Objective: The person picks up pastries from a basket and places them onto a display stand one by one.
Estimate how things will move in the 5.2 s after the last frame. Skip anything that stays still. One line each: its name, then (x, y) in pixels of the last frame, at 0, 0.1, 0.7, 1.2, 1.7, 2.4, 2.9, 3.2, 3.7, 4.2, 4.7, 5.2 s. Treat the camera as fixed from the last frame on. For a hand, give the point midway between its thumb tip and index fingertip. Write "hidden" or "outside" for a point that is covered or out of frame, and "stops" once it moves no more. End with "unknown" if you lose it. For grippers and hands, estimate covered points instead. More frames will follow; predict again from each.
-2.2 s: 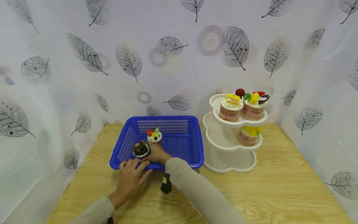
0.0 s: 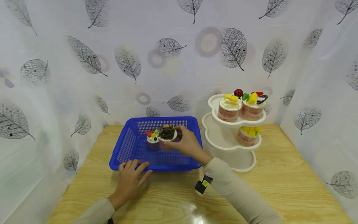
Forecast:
chocolate-topped pastry cup: (168, 136) (172, 136) (200, 137) (209, 139) (216, 135) (221, 133) stops
right hand: (168, 137) (174, 136) (203, 136) (212, 138) (219, 135) (223, 131) (224, 133) (225, 134) (225, 134) (228, 140) (201, 135) (166, 124)

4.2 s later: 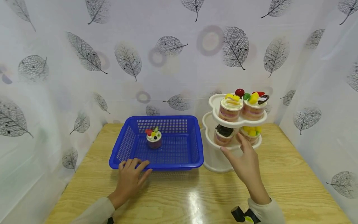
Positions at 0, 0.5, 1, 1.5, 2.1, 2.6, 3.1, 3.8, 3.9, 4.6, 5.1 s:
right hand: (230, 140) (202, 135) (167, 123) (158, 129) (156, 134) (155, 137) (153, 139) (155, 141) (155, 141) (153, 139) (155, 136)

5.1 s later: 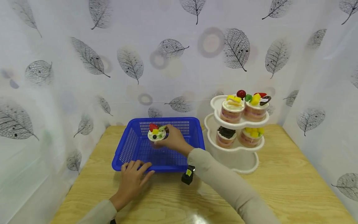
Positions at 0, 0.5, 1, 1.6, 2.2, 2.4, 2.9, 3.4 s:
strawberry and blueberry pastry cup: (157, 136) (173, 141) (197, 153) (223, 173) (236, 168) (241, 164) (245, 160) (246, 159)
right hand: (157, 137) (174, 143) (200, 154) (225, 173) (240, 168) (244, 163) (248, 159) (250, 159)

